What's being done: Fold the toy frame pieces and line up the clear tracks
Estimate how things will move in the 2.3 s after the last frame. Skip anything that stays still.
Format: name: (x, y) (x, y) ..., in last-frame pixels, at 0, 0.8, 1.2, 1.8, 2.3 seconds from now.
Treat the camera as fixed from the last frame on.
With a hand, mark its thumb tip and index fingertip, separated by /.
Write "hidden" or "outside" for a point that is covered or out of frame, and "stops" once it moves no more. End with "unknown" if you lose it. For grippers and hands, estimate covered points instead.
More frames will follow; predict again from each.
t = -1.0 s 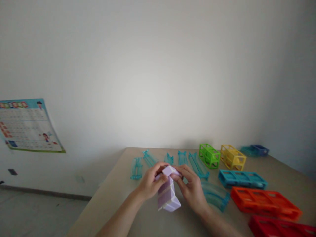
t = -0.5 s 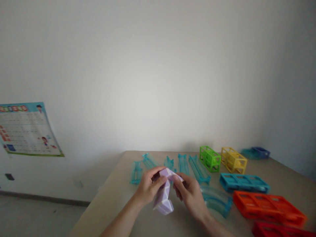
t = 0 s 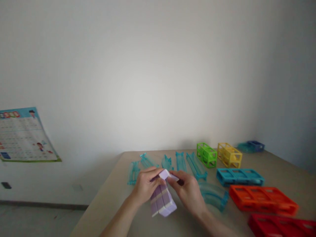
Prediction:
left hand: (165, 179)/(168, 172) (163, 176)/(165, 169) (162, 175)/(162, 168) (145, 169)/(152, 167) (155, 192)/(150, 178)
right hand: (169, 176)/(167, 175) (169, 173)/(167, 172) (169, 178)/(162, 173) (174, 182)/(169, 178) (170, 185)/(168, 176)

